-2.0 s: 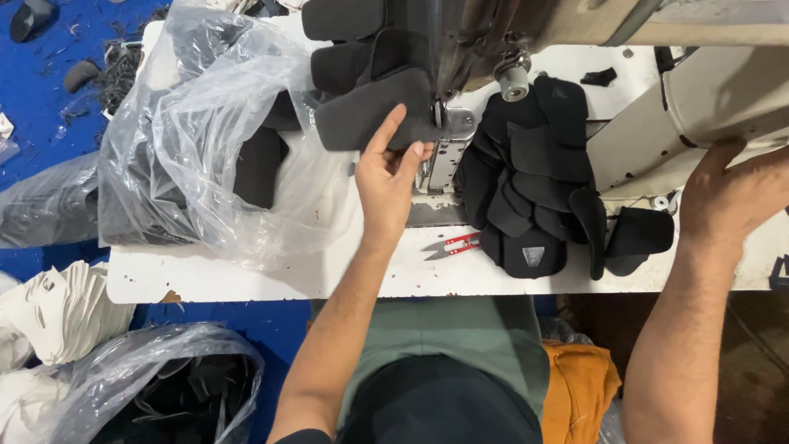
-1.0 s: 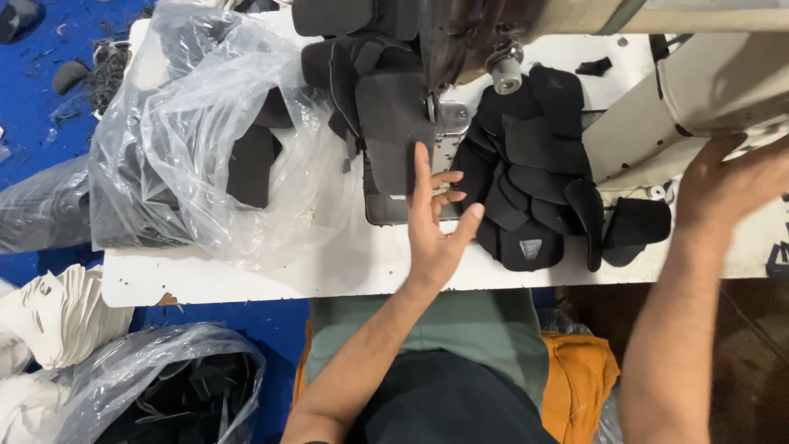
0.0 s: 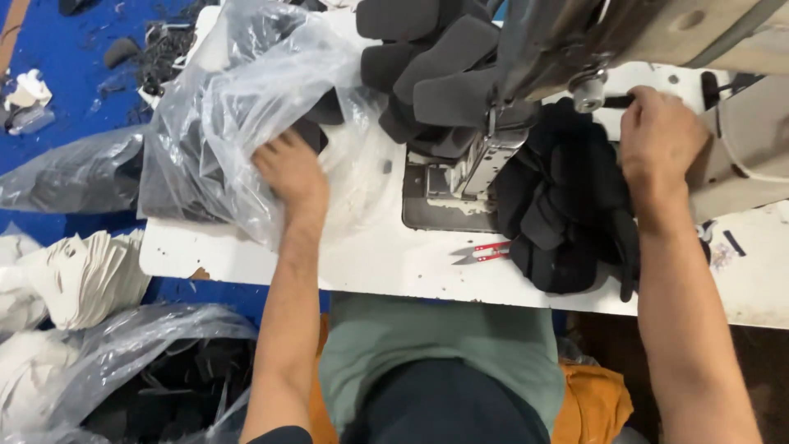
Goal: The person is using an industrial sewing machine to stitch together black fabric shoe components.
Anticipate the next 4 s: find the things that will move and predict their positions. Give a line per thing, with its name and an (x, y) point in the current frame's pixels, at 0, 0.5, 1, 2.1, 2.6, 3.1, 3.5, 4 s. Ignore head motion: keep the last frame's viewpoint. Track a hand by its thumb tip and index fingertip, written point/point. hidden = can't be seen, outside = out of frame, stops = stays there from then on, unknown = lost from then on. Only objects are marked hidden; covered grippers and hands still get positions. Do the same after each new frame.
dark grey fabric lining piece: (308, 136) (292, 140) (432, 204) (466, 233) (464, 232) (460, 193) (459, 120) (455, 97)
black fabric shoe tongue: (589, 137) (590, 179) (470, 234) hidden hidden hidden hidden hidden
left hand: (308, 148)/(291, 127) (295, 161)/(288, 159) (406, 231)/(415, 219) (451, 258)/(455, 242) (450, 261)/(454, 243) (460, 245)/(464, 214) (453, 170)/(454, 127) (443, 145)/(451, 118)
right hand: (638, 110)/(634, 103) (596, 213)/(612, 198) (497, 252)/(498, 229) (488, 257)/(480, 247) (482, 257)/(479, 248) (495, 223)/(496, 195) (501, 145)/(533, 94) outside

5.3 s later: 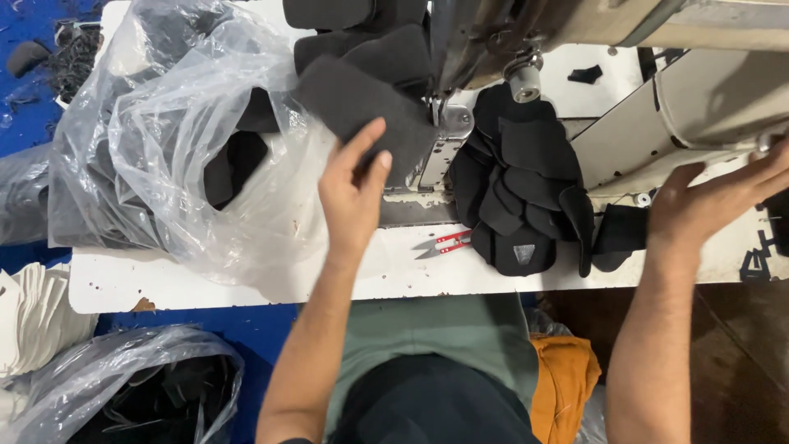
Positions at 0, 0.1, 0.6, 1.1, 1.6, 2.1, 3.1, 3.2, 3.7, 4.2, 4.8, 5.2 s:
dark grey fabric lining piece: (366, 113) (367, 132) (362, 130) (364, 119) (392, 168) (393, 138) (393, 122) stops
left hand: (390, 156)/(382, 126) (393, 170)/(387, 141) (409, 162)/(391, 127) (411, 150)/(389, 111) (465, 239)/(415, 176) (479, 219)/(421, 153) (305, 334)/(294, 319) (304, 332)/(298, 322) (315, 330)/(313, 327) (324, 322)/(312, 321) (329, 333)/(322, 331) (345, 317)/(336, 321)
right hand: (699, 143)/(780, 127) (699, 141)/(774, 127) (716, 158)/(747, 124) (725, 152)/(766, 119) (707, 144)/(740, 117) (708, 141)/(769, 125) (513, 350)/(510, 338) (511, 344)/(503, 342) (504, 377)/(500, 369) (546, 349)/(549, 344) (521, 348)/(521, 345) (527, 343)/(525, 339)

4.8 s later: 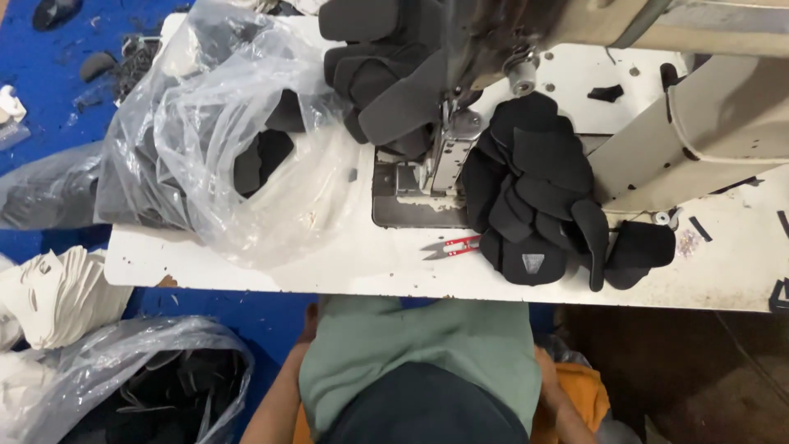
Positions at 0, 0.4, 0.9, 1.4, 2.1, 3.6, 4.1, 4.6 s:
dark grey fabric lining piece: (286, 112) (286, 112) (286, 112) (286, 112) (286, 112) (286, 112) (281, 126) (307, 186)
left hand: (328, 313)/(322, 312) (346, 301)/(337, 304) (353, 285)/(343, 285) (291, 323)/(281, 319) (300, 314)/(292, 305) (307, 299)/(299, 286) (288, 164)/(284, 146) (325, 206)/(315, 200)
right hand: (520, 354)/(521, 352) (525, 347)/(524, 343) (527, 339)/(528, 339) (516, 343)/(519, 347) (511, 345)/(516, 347) (506, 350)/(510, 339) (507, 347)/(510, 335) (535, 339)/(535, 328)

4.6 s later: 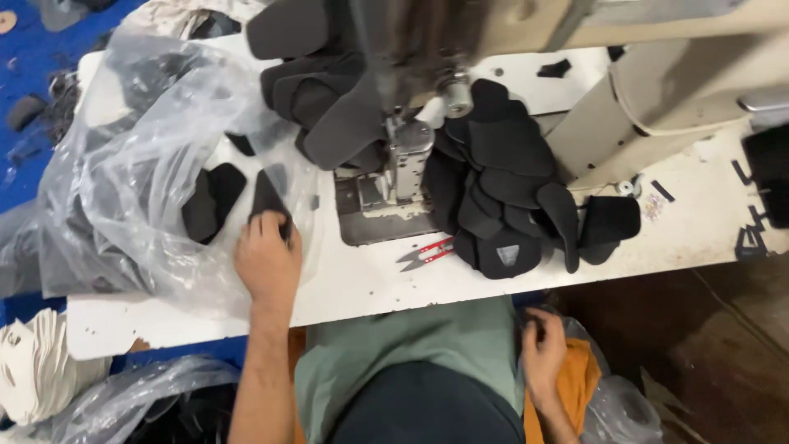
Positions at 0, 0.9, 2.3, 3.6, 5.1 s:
dark grey fabric lining piece: (270, 205) hidden (270, 210) (307, 243) (309, 190)
black fabric shoe tongue: (509, 146) hidden (504, 140) (387, 251) hidden
left hand: (291, 223)/(279, 218) (288, 242)/(281, 233) (288, 229)/(270, 213) (334, 286)/(328, 263) (360, 228)/(347, 188)
right hand: (529, 321)/(527, 310) (446, 315)/(438, 307) (513, 159)/(509, 111) (418, 266)/(412, 259) (394, 199)/(400, 160)

